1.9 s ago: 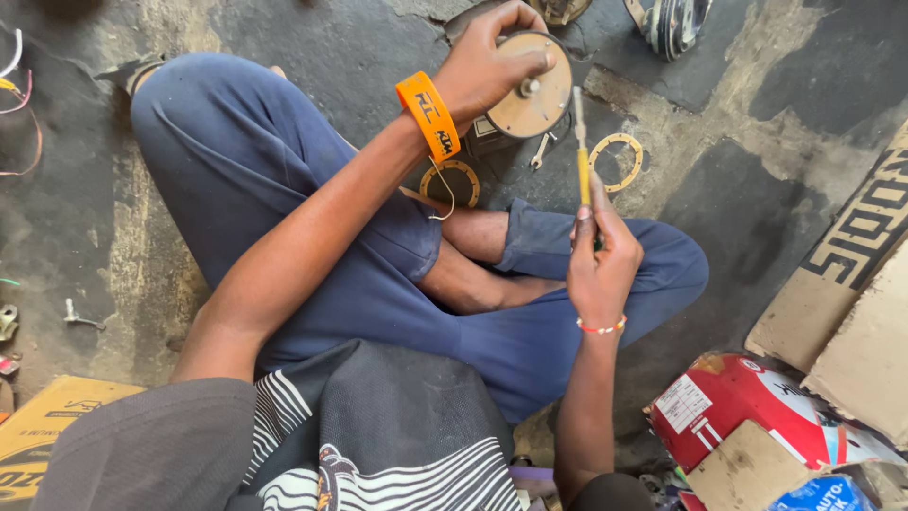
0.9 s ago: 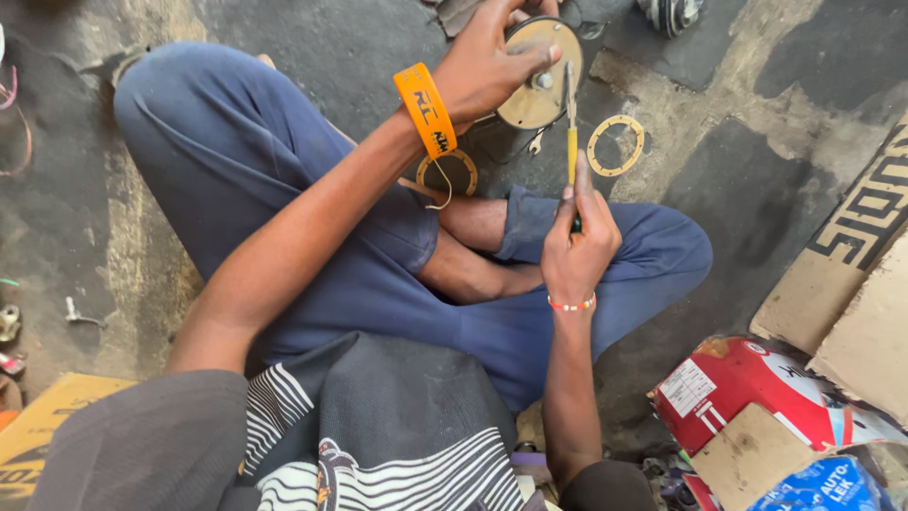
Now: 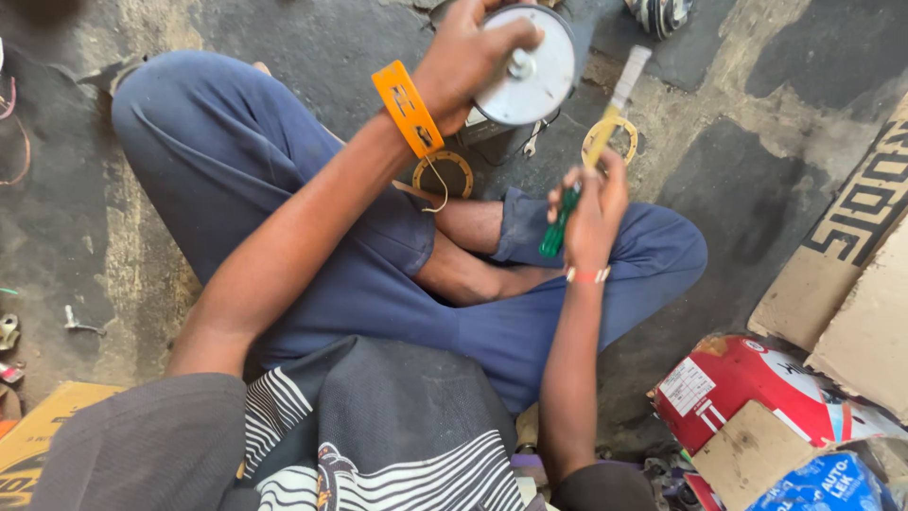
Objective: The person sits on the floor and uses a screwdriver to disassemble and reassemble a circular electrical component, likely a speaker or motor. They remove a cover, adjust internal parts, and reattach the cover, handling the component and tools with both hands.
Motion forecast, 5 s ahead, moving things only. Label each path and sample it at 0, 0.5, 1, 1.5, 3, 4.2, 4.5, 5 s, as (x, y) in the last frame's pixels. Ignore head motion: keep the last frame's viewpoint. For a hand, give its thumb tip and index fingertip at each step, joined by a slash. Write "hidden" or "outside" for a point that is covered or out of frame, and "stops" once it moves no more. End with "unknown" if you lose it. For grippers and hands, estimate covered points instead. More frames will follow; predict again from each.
black horn housing with silver diaphragm: (524, 67) (533, 96) (554, 96) (562, 98) (591, 124) (542, 117) stops
green and yellow screwdriver: (596, 145) (625, 92) (626, 101) (611, 111) (654, 97) (753, 185) (776, 213) (731, 164)
left hand: (538, 32)/(540, 11) (551, 55)/(551, 54) (534, 124)/(569, 71) (539, 120)/(564, 84) (557, 130)/(573, 64) (565, 95)/(576, 58) stops
right hand: (586, 166)/(583, 149) (611, 100)/(588, 82) (587, 102)/(579, 97) (578, 103)/(580, 109) (634, 116)/(619, 93) (725, 143)/(687, 155) (738, 159)/(686, 172) (709, 141)/(683, 149)

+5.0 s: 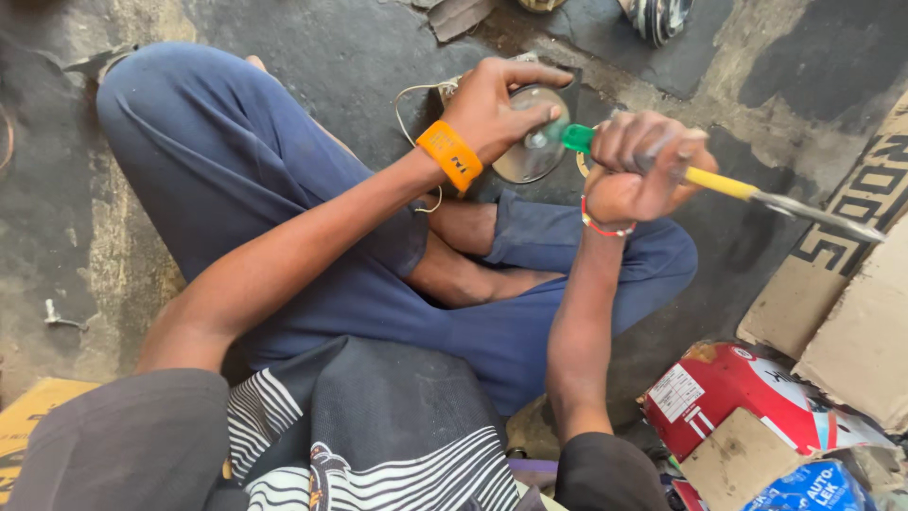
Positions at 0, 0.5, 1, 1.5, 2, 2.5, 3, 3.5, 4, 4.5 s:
black horn housing with silver diaphragm: (531, 133) (531, 128) (530, 135) (494, 50) (504, 69) (505, 83) (489, 46) (492, 41) (500, 36) (507, 42)
green and yellow screwdriver: (714, 182) (763, 244) (710, 191) (605, 85) (615, 116) (569, 124) (576, 93) (622, 165) (567, 166) (569, 166)
left hand: (551, 113)/(563, 79) (553, 108)/(565, 72) (554, 108)/(571, 75) (485, 3)/(511, 6) (512, 24)/(522, 28) (521, 50)/(527, 39) outside/(501, 17) outside/(505, 10) outside/(508, 37) (467, 5)/(512, 49)
right hand: (692, 159)/(668, 167) (715, 181)/(672, 196) (698, 159)/(666, 170) (595, 97)/(578, 126) (578, 90)/(558, 106) (566, 101)/(555, 110) (555, 102)/(546, 98) (562, 200)/(575, 173) (563, 230)/(586, 201) (574, 230)/(575, 200)

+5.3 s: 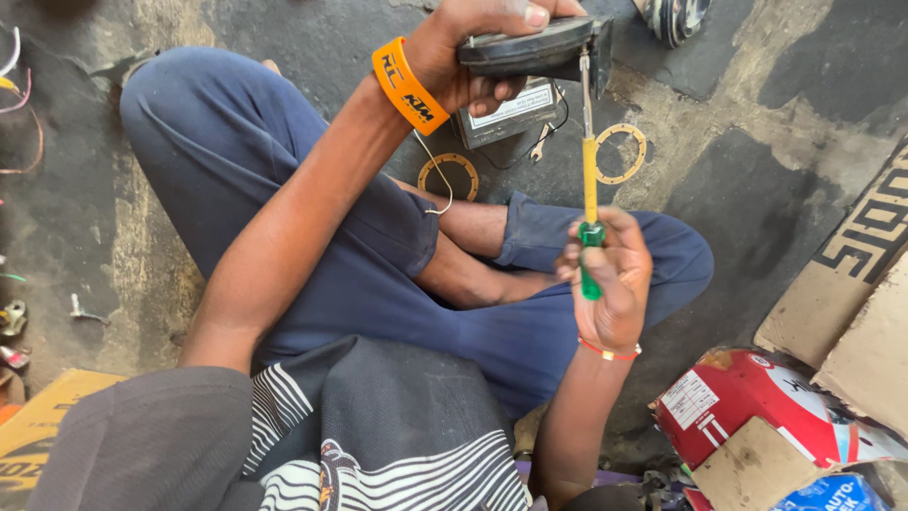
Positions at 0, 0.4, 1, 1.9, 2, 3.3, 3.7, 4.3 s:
black horn housing with silver diaphragm: (531, 50) (527, 48) (523, 42) (523, 36) (524, 44) (512, 84) (514, 107) (513, 126)
green and yellow screwdriver: (590, 176) (586, 180) (579, 170) (575, 168) (574, 173) (544, 199) (544, 220) (541, 242)
left hand: (529, 16)/(580, 22) (531, 19)/(584, 30) (526, 12)/(577, 21) (520, 12)/(570, 11) (523, 13)/(571, 13) (517, 63)/(555, 65) (520, 86)/(554, 90) (521, 109)/(555, 106)
right hand: (597, 244)/(592, 211) (588, 246)/(589, 216) (584, 235)/(585, 205) (598, 230)/(578, 209) (597, 228)/(560, 212) (530, 221)/(529, 202) (520, 223)/(526, 203) (524, 230)/(527, 214)

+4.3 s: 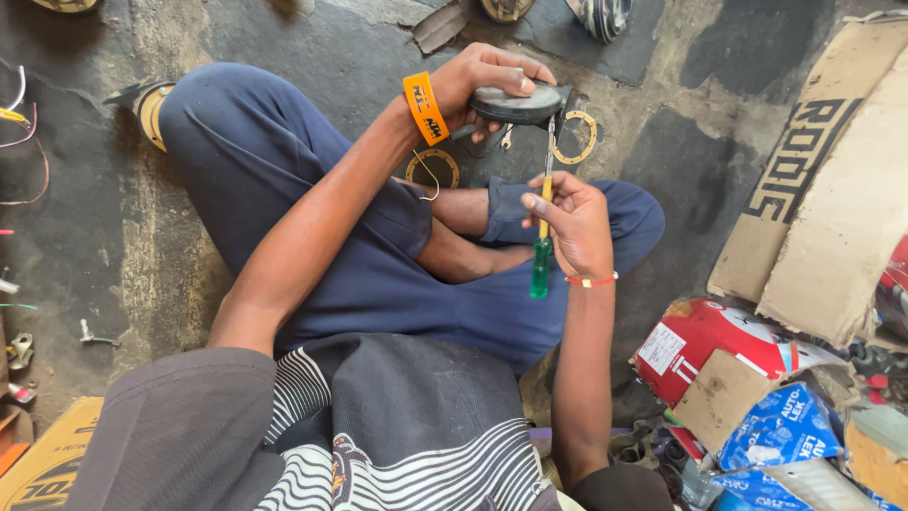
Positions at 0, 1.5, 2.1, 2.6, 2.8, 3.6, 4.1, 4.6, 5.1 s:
black horn housing with silver diaphragm: (518, 104) (503, 144) (500, 144) (499, 141) (498, 142) (488, 109) (478, 102) (481, 99) (488, 112)
green and yellow screwdriver: (546, 206) (528, 231) (518, 231) (521, 226) (522, 228) (522, 199) (513, 191) (536, 190) (492, 177)
left hand: (526, 86)/(550, 87) (508, 133)/(527, 124) (504, 134)/(523, 126) (503, 128)/(523, 121) (503, 131)/(522, 124) (491, 97)/(512, 89) (483, 88)/(502, 82) (483, 86)/(506, 76) (492, 106)/(512, 80)
right hand: (531, 196)/(532, 184) (518, 210)/(508, 200) (514, 232)/(501, 216) (515, 229)/(507, 216) (519, 234)/(504, 220) (522, 201)/(516, 185) (513, 179)/(503, 169) (522, 155)/(510, 158) (524, 125)/(516, 127)

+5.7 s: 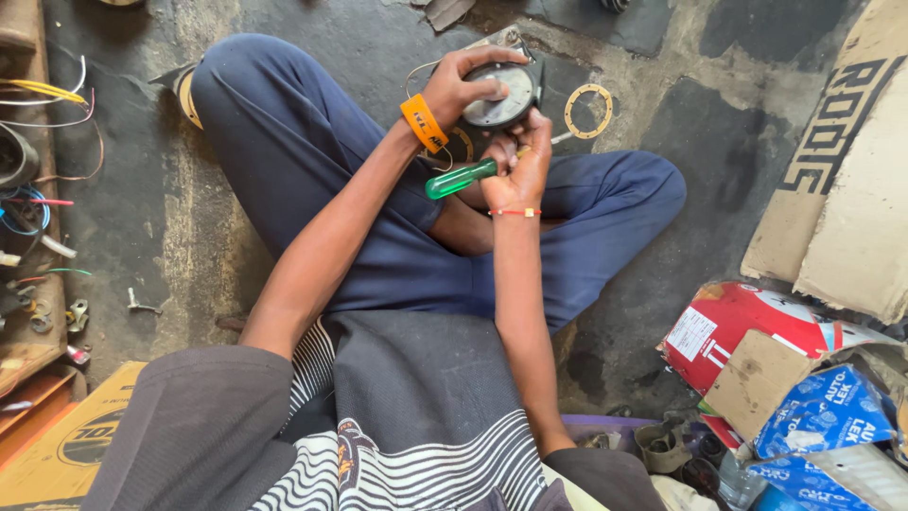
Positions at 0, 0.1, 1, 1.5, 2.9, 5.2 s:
black horn housing with silver diaphragm: (501, 94) (494, 92) (476, 63) (476, 69) (486, 91) hidden
green and yellow screwdriver: (504, 162) (502, 157) (507, 180) (516, 159) (511, 180) (563, 66)
left hand: (499, 91)/(519, 63) (495, 83)/(516, 59) (457, 38)/(479, 57) (463, 47)/(475, 67) (482, 77)/(516, 75) (269, 76)/(190, 14)
right hand: (537, 108)/(524, 117) (528, 107)/(514, 115) (506, 214)/(510, 175) (517, 190)/(524, 154) (504, 196)/(508, 179) (516, 116)/(509, 121)

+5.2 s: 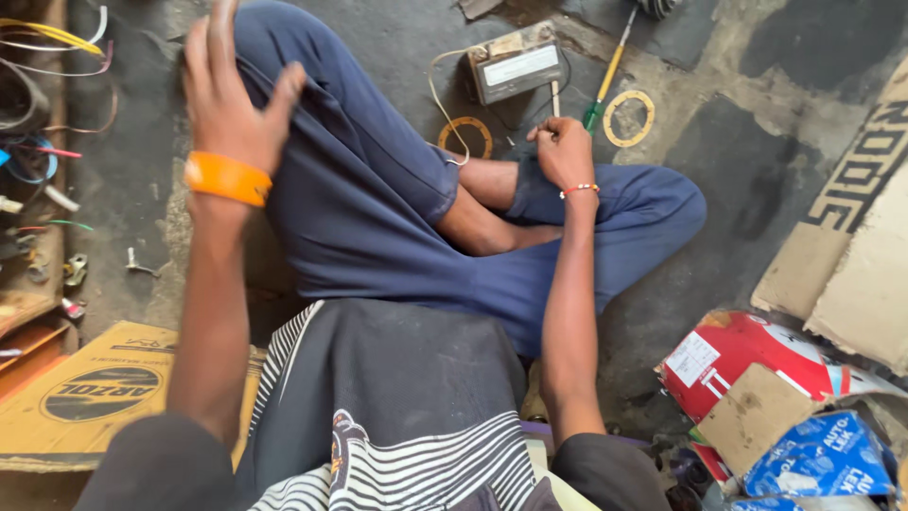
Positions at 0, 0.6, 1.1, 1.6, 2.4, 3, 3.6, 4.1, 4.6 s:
brass and black horn: (206, 71) (206, 71) (206, 71) (219, 55) (369, 93) (451, 190) (462, 211) (466, 208) (465, 199)
small silver screw: hidden hidden (576, 164) (559, 173) (519, 182) (520, 209) (488, 225) hidden hidden
right hand: (544, 131)/(536, 135) (532, 136)/(539, 140) (589, 159)/(583, 160) (570, 168)/(565, 169) (528, 189)/(521, 177) (529, 217)/(532, 211) (495, 228)/(499, 215) (511, 220)/(511, 208) (497, 216)/(511, 188)

